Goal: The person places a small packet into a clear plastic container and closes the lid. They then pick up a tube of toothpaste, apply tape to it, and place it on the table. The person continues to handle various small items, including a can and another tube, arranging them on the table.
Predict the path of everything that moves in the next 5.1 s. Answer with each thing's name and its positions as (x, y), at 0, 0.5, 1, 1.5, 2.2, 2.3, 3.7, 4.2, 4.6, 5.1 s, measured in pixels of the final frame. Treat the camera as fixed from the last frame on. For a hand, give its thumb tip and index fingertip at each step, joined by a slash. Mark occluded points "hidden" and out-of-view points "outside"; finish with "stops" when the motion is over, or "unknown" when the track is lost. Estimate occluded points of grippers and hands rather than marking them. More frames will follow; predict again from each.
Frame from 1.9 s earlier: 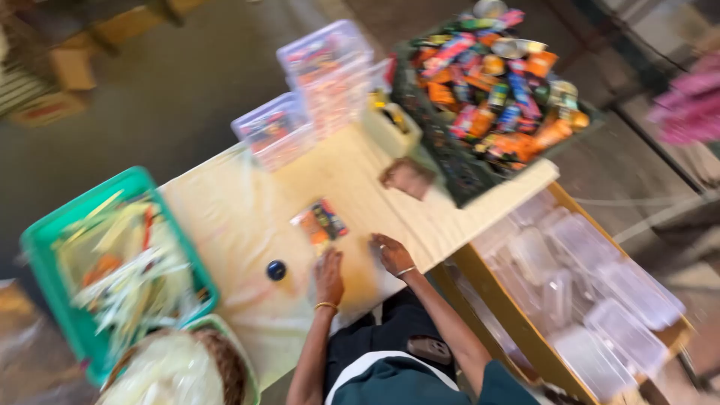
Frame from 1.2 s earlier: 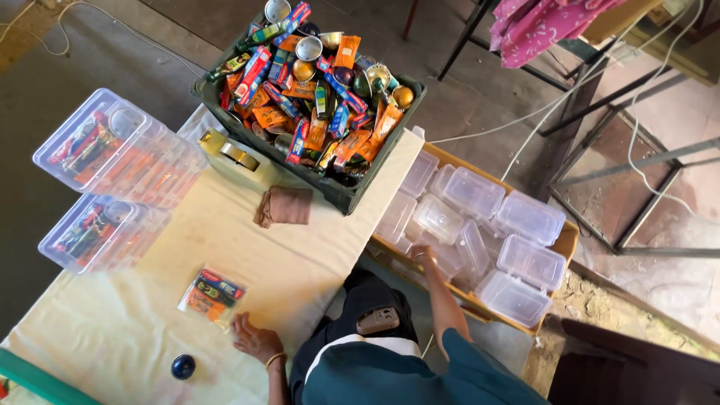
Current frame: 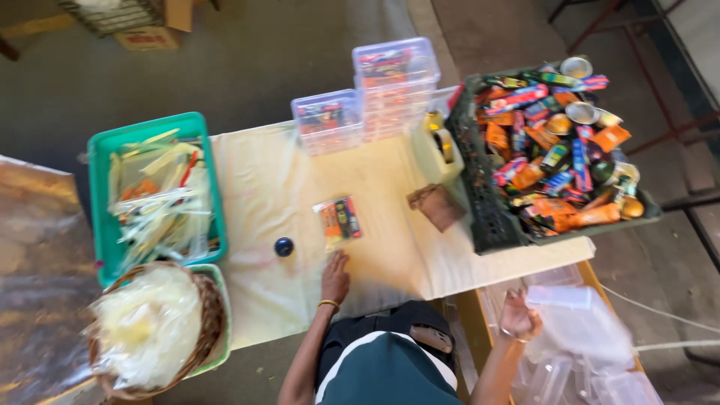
clear plastic container with hinged lid: (566, 313) (341, 229) (325, 237) (322, 233) (331, 232) (333, 239) (284, 227) (290, 231) (314, 228) (332, 227)
clear packet of colorful sachets: (338, 219) (338, 219) (338, 219) (338, 219) (338, 219) (338, 219) (338, 219) (336, 214) (369, 197) (329, 224)
left hand: (344, 271)/(346, 254) (327, 251)/(328, 246) (301, 251)/(287, 241) (318, 254)/(289, 233) (296, 255)/(291, 231) (295, 261)/(294, 233) (266, 256)/(261, 244) (271, 257)/(264, 247) (295, 250)/(286, 240) (314, 248)/(304, 234)
right hand: (535, 313)/(538, 287) (338, 256)/(339, 257) (349, 249)/(363, 229) (345, 244)/(354, 227) (362, 206)/(378, 193) (367, 204)/(382, 194) (324, 231)/(325, 242) (349, 228)/(349, 227) (388, 212)/(390, 208) (360, 225)/(352, 222)

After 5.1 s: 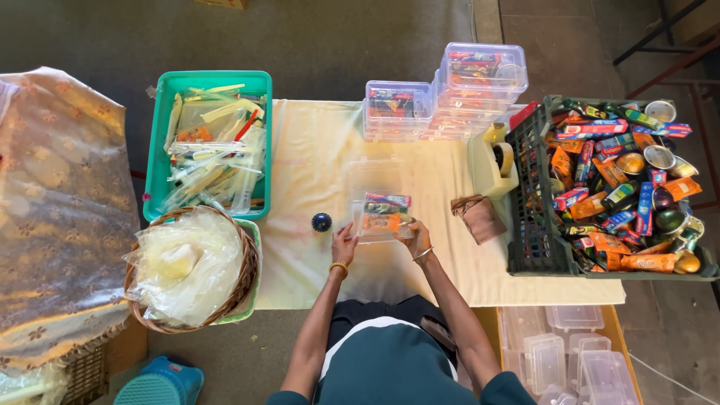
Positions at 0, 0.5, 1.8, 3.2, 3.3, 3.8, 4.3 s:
clear packet of colorful sachets: (386, 214) (374, 212) (375, 214) (369, 212) stops
small round dark blue and gold tin: (322, 222) (322, 222) (322, 222) (321, 216) (321, 217) (339, 211) (366, 215)
left hand: (358, 235)/(350, 219) (357, 226)/(351, 209) (364, 235)/(363, 209) (336, 218)/(326, 202) (337, 227)/(326, 212) (333, 205)/(331, 197) (360, 207)/(360, 202)
right hand: (411, 223)/(403, 218) (401, 228)/(392, 224) (390, 237)/(382, 207) (392, 205)/(389, 207) (392, 205)/(391, 208) (389, 210)/(393, 204) (377, 226)/(382, 227)

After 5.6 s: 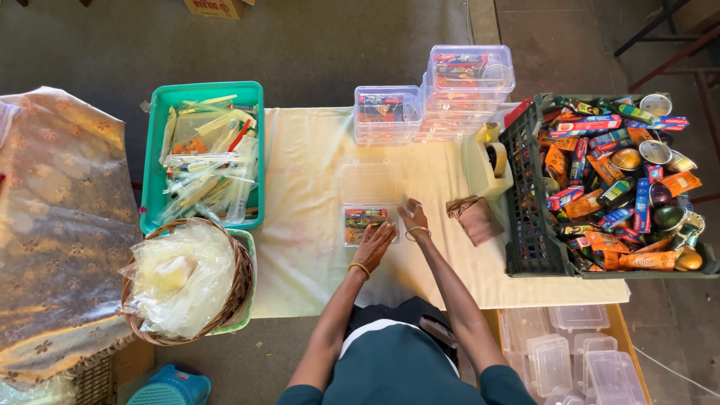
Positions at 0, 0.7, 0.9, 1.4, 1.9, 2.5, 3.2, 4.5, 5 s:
clear plastic container with hinged lid: (370, 225) (364, 216) (368, 214) (370, 214) (370, 213) (374, 204) (367, 105) (394, 84) (394, 84)
clear packet of colorful sachets: (363, 224) (363, 224) (363, 224) (365, 214) (365, 214) (369, 202) (362, 104) (388, 83) (388, 83)
small round dark blue and gold tin: (387, 230) (384, 230) (384, 227) (389, 220) (389, 220) (388, 221) (387, 114) hidden hidden
left hand: (387, 250)/(396, 228) (379, 244)/(385, 224) (355, 232)/(350, 226) (334, 220)/(340, 225) (351, 229)/(343, 222) (357, 216)/(341, 206) (346, 124)/(335, 124) (364, 230)/(343, 211) (375, 251)/(375, 224)
right hand: (398, 204)/(412, 199) (393, 206)/(393, 195) (406, 215)/(396, 202) (399, 216)/(399, 211) (392, 226)/(398, 217) (401, 231)/(403, 227) (415, 231)/(410, 229) (439, 234)/(455, 220) (564, 167)/(558, 158)

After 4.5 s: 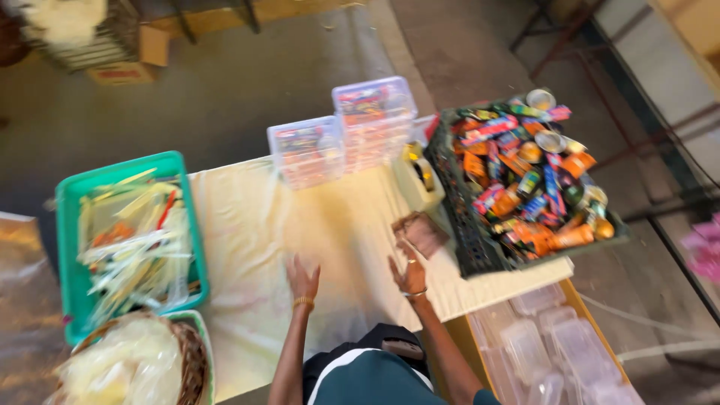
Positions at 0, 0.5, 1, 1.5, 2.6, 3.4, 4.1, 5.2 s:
small blue and red toothpaste box: (533, 206) (533, 206) (518, 149) (487, 173) (358, 253) (323, 256) (338, 257) (337, 259)
left hand: (320, 266)/(295, 252) (336, 284)/(329, 258) (338, 288)/(327, 257) (342, 288)/(332, 258) (356, 269)/(356, 249) (308, 256)/(321, 253) (330, 254)/(332, 251) (337, 258)/(327, 247)
right hand: (390, 256)/(401, 240) (487, 167)/(480, 160) (510, 156)/(530, 153) (486, 164)/(513, 162) (358, 270)/(361, 252) (365, 254)/(367, 242) (359, 257)/(362, 238) (352, 269)/(353, 255)

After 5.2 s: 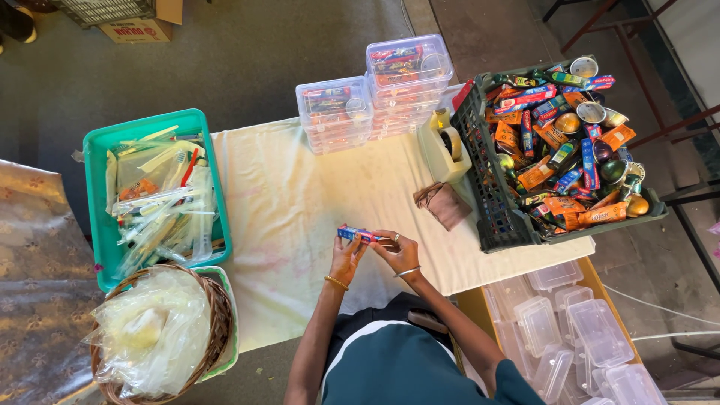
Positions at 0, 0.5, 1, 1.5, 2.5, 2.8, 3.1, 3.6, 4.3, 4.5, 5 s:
small blue and red toothpaste box: (359, 235) (357, 237) (366, 243) (359, 262) (351, 258) (351, 256) (349, 258) (348, 262) (352, 263) (356, 264) (391, 244)
cream tape dispenser: (444, 147) (444, 147) (444, 147) (444, 147) (440, 152) (428, 188) (397, 194) (391, 197) stops
left hand: (356, 235)/(346, 224) (355, 233)/(357, 233) (374, 246)/(371, 226) (367, 253)/(364, 237) (356, 247)/(351, 231) (356, 246)/(350, 230) (354, 248)/(347, 231) (353, 251)/(347, 234) (357, 252)/(351, 235) (362, 254)/(358, 236) (397, 251)/(395, 236)
right hand: (373, 245)/(374, 232) (372, 249)/(374, 234) (378, 241)/(379, 231) (406, 202)/(407, 196) (443, 154)/(453, 148) (434, 181)/(438, 169) (405, 191)/(402, 191) (399, 213)/(403, 213) (396, 213)/(402, 216) (400, 218)/(404, 221) (403, 222)/(407, 220)

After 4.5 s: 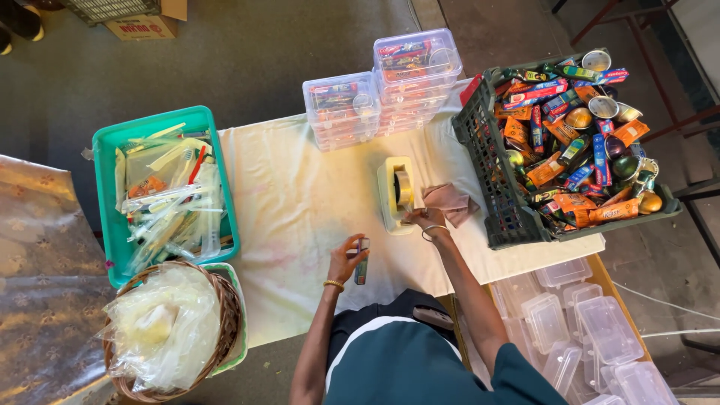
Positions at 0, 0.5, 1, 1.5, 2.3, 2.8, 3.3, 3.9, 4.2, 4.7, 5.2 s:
small blue and red toothpaste box: (361, 261) (396, 242) hidden hidden (399, 240) (393, 241) (397, 235) (393, 233) (391, 234) (394, 236) (397, 238)
left hand: (368, 251)/(363, 233) (402, 249)/(401, 234) (403, 245)/(405, 234) (403, 248)/(402, 235) (404, 247)/(404, 232) (399, 250)/(396, 227) (401, 242)/(399, 224) (401, 240)/(400, 220) (401, 241)/(401, 221) (404, 240)/(396, 216) (407, 240)/(397, 212)
right hand: (405, 215)/(409, 218) (409, 219)/(413, 218) (416, 215)/(430, 212) (417, 226)/(418, 226) (411, 228)/(420, 216) (418, 258)/(424, 242) (417, 228)/(422, 215) (410, 233)/(416, 219) (410, 234)/(416, 222) (406, 235)/(417, 226) (407, 239)/(407, 222)

